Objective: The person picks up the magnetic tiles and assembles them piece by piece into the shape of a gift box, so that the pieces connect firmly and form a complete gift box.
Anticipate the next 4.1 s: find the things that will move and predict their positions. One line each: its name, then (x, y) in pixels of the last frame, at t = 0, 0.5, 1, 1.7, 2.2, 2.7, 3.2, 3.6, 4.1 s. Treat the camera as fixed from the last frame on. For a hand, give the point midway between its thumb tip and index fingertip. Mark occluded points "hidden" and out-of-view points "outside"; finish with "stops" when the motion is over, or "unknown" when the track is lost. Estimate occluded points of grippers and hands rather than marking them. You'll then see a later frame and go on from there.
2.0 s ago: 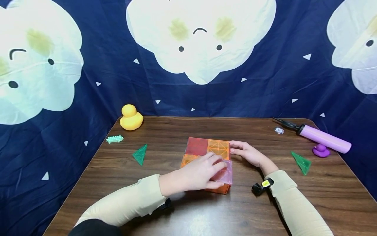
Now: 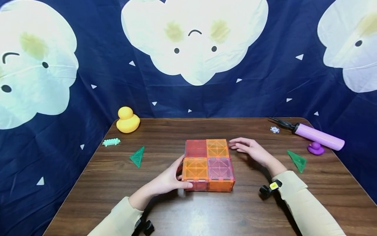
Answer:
purple square magnetic tile: (220, 168) (215, 168) (200, 158) (201, 158) stops
orange and red magnetic tile box: (208, 165) (204, 163) (200, 152) (206, 153) (211, 157) stops
green triangular magnetic tile: (298, 161) (298, 161) (298, 161) (298, 161) (295, 161) (284, 157) (246, 136) (214, 141) (201, 144)
left hand: (184, 167) (181, 162) (173, 144) (186, 136) (193, 136) (184, 135) (184, 142) unknown
right hand: (229, 143) (252, 144) (279, 144) (294, 155) (291, 161) (280, 153) (245, 131) (211, 136) (197, 142)

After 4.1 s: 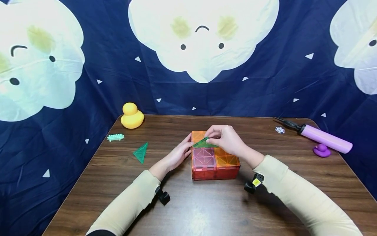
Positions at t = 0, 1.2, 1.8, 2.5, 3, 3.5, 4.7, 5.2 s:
green triangular magnetic tile: (141, 153) (141, 153) (143, 150) (154, 149) (194, 128) (233, 143) (230, 147) (228, 147)
left hand: (189, 137) (187, 137) (137, 151) (147, 145) (184, 128) (225, 142) (225, 147) (222, 148)
right hand: (201, 140) (211, 141) (216, 142) (223, 138) (231, 131) (225, 136) stops

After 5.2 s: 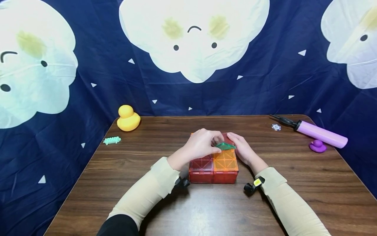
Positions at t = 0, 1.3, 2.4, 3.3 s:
left hand: (218, 148) (215, 148) (198, 128) (187, 166)
right hand: (220, 136) (221, 135) (221, 135) (231, 156)

